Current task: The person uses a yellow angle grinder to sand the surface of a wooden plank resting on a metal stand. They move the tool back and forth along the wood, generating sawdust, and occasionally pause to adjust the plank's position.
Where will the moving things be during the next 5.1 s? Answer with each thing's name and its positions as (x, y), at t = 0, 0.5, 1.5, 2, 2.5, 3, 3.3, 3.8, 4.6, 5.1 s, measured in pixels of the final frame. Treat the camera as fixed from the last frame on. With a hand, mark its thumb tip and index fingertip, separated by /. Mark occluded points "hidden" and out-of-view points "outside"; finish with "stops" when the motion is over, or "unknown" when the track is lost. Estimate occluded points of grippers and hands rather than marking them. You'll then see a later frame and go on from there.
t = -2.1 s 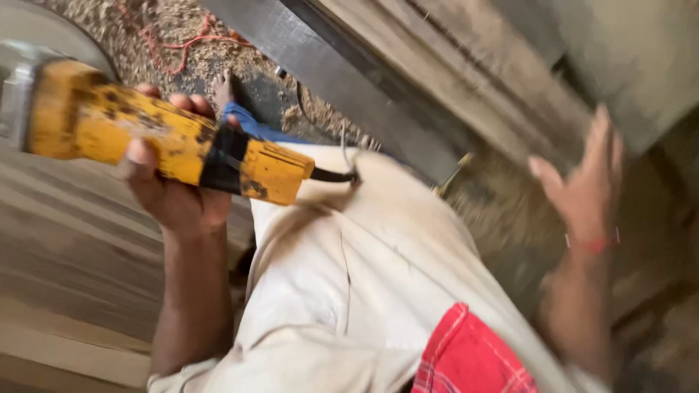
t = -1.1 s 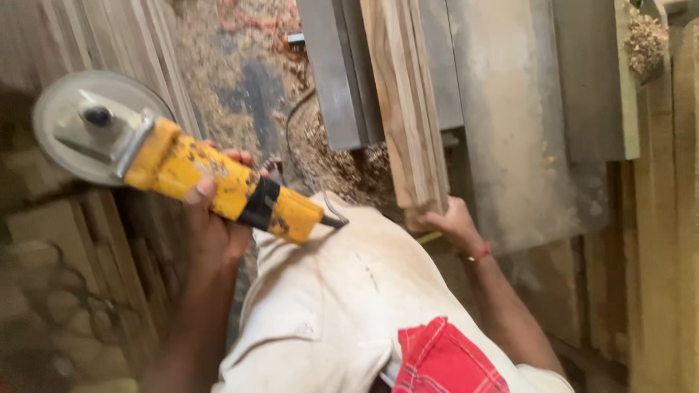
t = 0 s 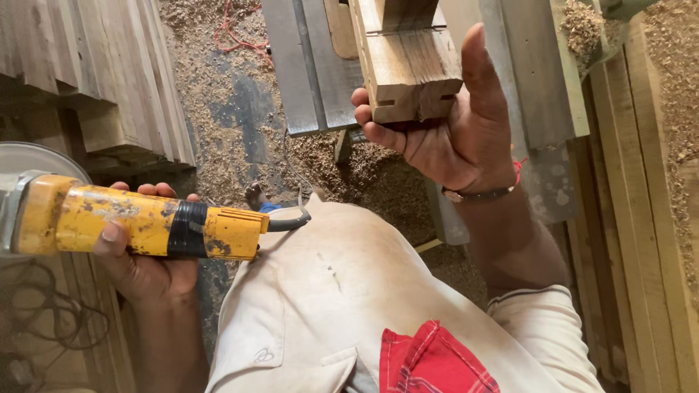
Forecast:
yellow angle grinder: (87, 218) (79, 208) (221, 87) outside outside outside outside (380, 1) (427, 224) (427, 304)
long wooden plank: (402, 38) (389, 30) (434, 40) (506, 67) outside stops
left hand: (113, 225)/(122, 191) (101, 214)/(111, 184) (242, 95)/(246, 76) (369, 7)/(373, 3) outside outside outside (386, 19)/(391, 10) (424, 243)/(428, 222) (429, 326)/(429, 296)
right hand: (493, 35)/(383, 63) (475, 19)/(368, 50) (461, 157)/(456, 153) (537, 183)/(564, 170) (403, 51)/(419, 39) outside outside (338, 30)/(408, 10) (399, 233)/(445, 230) (394, 317)/(420, 316)

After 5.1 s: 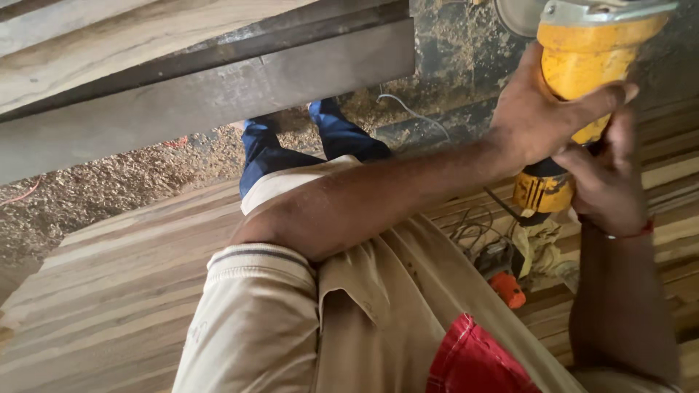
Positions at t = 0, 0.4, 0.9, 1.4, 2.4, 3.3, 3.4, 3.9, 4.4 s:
yellow angle grinder: (579, 68) (388, 127) (33, 219) outside (562, 80) (231, 176) (157, 203) outside outside
left hand: (621, 99)/(568, 47) (417, 154)/(390, 103) (55, 240)/(55, 200) outside (601, 106)/(575, 62) (257, 195)/(238, 151) (182, 217)/(163, 174) outside outside
right hand: (556, 150)/(594, 87) (389, 203)/(400, 115) (120, 273)/(23, 191) (37, 294)/outside (551, 149)/(568, 84) (257, 235)/(250, 150) (200, 256)/(167, 174) (4, 302)/outside (78, 288)/outside

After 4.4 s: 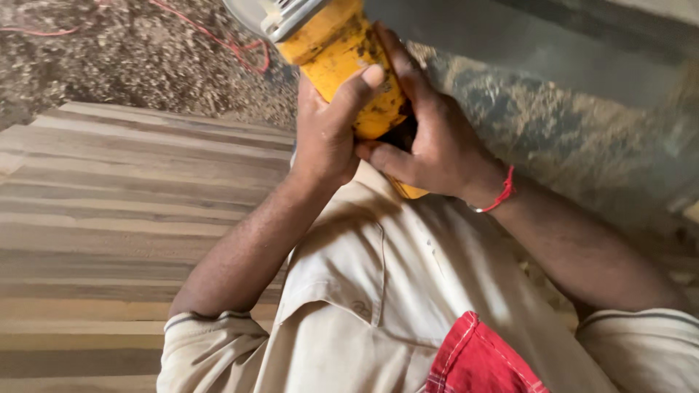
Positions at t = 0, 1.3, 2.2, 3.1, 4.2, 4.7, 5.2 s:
yellow angle grinder: (336, 60) outside (445, 114) (311, 91) (555, 150) (657, 173) outside
left hand: (370, 77)/(360, 38) outside (475, 134)/(459, 94) (344, 112)/(335, 76) (583, 173)/(566, 138) (681, 201)/(656, 162) outside
right hand: (365, 149)/(395, 32) outside (449, 184)/(483, 89) (338, 167)/(358, 69) (540, 208)/(602, 141) (632, 227)/outside outside

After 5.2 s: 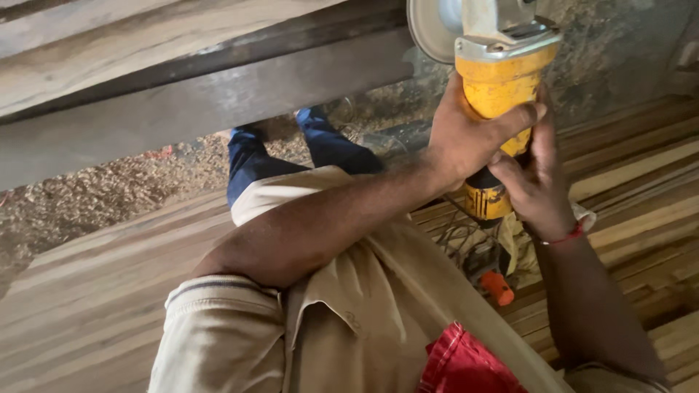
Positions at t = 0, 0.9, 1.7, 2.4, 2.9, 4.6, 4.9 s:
yellow angle grinder: (499, 87) (393, 114) outside (375, 144) (616, 108) (520, 127) (398, 137)
long wooden plank: (120, 38) (120, 38) (120, 38) (120, 38) (120, 38) (12, 14) outside
left hand: (538, 112)/(505, 70) (427, 142)/(401, 91) outside (401, 171)/(393, 127) (575, 146)/(547, 81) (165, 29)/outside (128, 83)/(46, 29)
right hand: (491, 155)/(538, 89) (409, 180)/(431, 111) (5, 284)/outside (379, 203)/(402, 136) (560, 171)/(606, 123) (472, 188)/(519, 138) (381, 205)/(417, 126)

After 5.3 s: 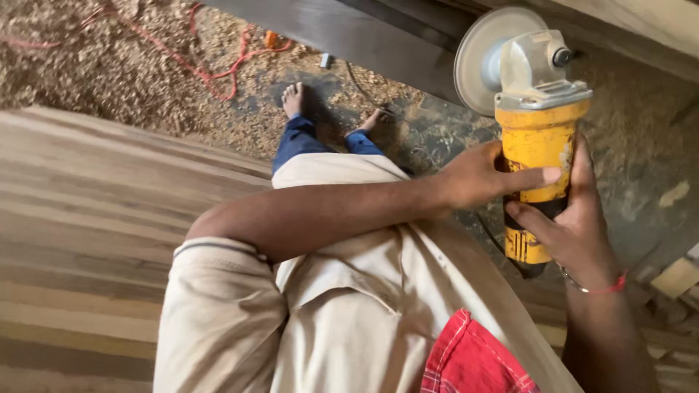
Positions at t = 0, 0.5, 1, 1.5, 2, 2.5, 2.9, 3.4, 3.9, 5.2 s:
yellow angle grinder: (537, 140) (354, 70) (251, 23) (522, 154) (690, 213) (665, 213) (493, 151) (214, 29) (239, 79) (524, 151)
left hand: (547, 176)/(541, 165) (370, 82)/(373, 57) (256, 33)/(276, 16) (537, 177)/(524, 150) outside/(676, 211) (682, 234)/(666, 211) (510, 170)/(504, 143) (233, 53)/(252, 38) (263, 98)/(269, 74) (540, 182)/(521, 149)
right hand: (510, 205)/(565, 122) (365, 152)/(384, 49) (280, 113)/outside (502, 221)/(554, 144) (650, 253)/outside (634, 249)/(694, 215) (477, 213)/(533, 142) (261, 125)/(257, 13) (263, 136)/(261, 50) (497, 188)/(541, 142)

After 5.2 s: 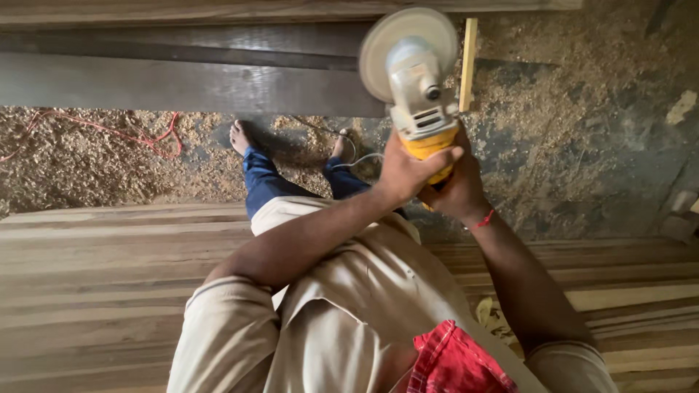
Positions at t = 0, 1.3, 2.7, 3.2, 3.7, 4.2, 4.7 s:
yellow angle grinder: (426, 129) (263, 156) (311, 161) (598, 180) (578, 240) (586, 255) (591, 244)
long wooden plank: (218, 9) (218, 9) (218, 9) (218, 9) (324, 33) outside (338, 21)
left hand: (455, 156)/(432, 124) (298, 166)/(290, 141) (323, 173)/(330, 153) (603, 200)/(598, 186) (365, 91)/(373, 5) (359, 37)/outside (367, 75)/(371, 5)
right hand: (409, 177)/(433, 118) (274, 204)/(259, 143) (326, 223)/(326, 130) (572, 239)/(611, 177) (551, 271)/(561, 245) (556, 279)/(557, 260) (557, 272)/(564, 250)

